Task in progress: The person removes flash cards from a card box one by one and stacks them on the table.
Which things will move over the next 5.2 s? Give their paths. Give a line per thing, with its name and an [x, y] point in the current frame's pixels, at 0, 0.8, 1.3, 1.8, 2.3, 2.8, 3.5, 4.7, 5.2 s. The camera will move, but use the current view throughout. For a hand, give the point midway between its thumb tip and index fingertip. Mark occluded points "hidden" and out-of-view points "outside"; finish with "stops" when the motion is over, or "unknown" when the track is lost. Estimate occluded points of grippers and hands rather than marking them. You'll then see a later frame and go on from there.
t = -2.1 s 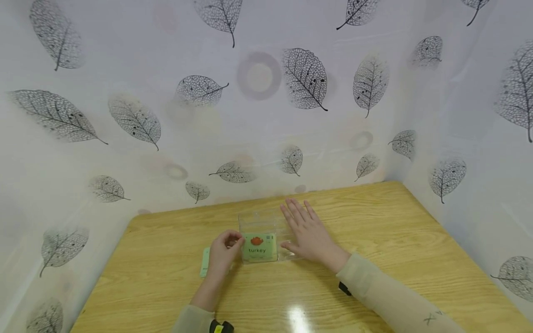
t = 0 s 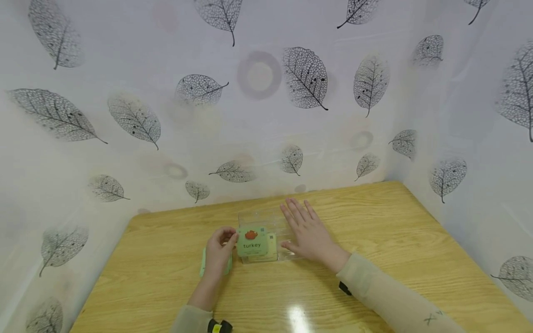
green turkey flash card: [252, 241] [248, 241] [242, 243] [237, 244] [233, 243] [230, 244] [224, 246] [215, 252] [215, 255]
left hand: [236, 234] [231, 235] [226, 235] [221, 236] [217, 237] [213, 237] [207, 240] [198, 245] [198, 247]

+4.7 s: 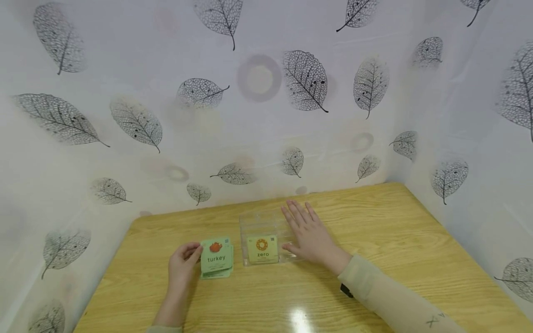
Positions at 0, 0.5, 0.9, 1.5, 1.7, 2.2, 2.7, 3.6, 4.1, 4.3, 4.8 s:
left hand: [199, 247] [199, 249] [198, 251] [198, 254] [199, 254] [200, 253] [200, 252] [201, 249] [206, 246] [208, 245] [216, 245]

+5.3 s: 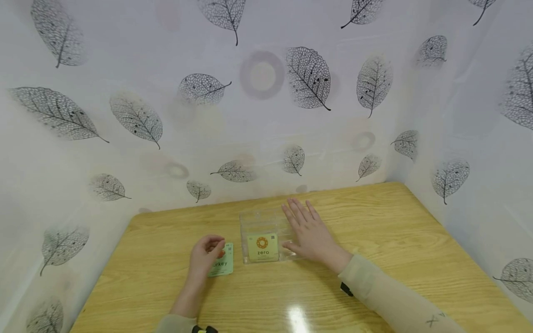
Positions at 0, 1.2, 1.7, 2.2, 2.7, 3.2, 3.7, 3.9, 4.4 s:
left hand: [222, 242] [235, 242] [241, 242] [242, 241] [245, 239] stops

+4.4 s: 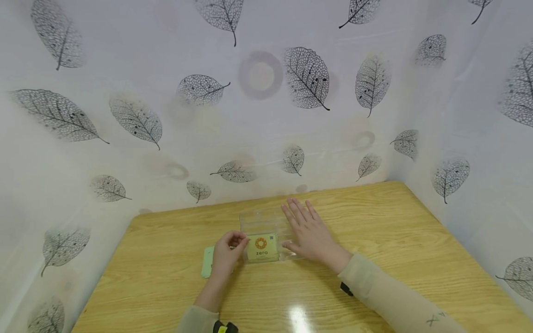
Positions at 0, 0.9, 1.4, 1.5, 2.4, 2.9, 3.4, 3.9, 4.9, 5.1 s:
yellow zero flash card: [261, 247] [259, 247] [258, 247] [258, 246] [256, 242] [254, 241] [253, 242] [251, 244] [246, 245] [243, 245]
left hand: [246, 240] [244, 239] [242, 237] [242, 237] [240, 235] [238, 233] [236, 233] [234, 234] [229, 235] [227, 236]

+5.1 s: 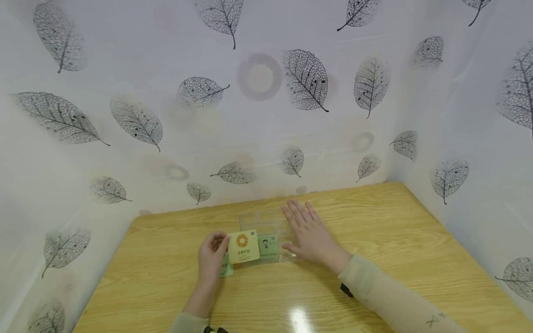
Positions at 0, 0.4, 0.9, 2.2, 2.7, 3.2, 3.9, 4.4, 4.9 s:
yellow zero flash card: [243, 246] [241, 247] [239, 247] [228, 250] [225, 251] [221, 254] [218, 257] stops
left hand: [227, 237] [224, 237] [222, 238] [210, 240] [206, 242] [203, 245] [200, 247] stops

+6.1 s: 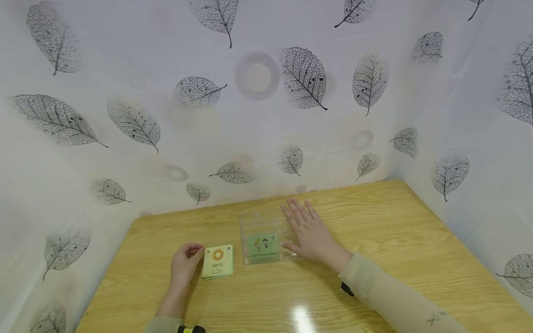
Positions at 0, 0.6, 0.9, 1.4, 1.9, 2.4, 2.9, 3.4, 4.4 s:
left hand: [201, 249] [200, 248] [201, 247] [205, 246] [211, 245] [220, 244] [228, 245] [235, 245] [242, 244]

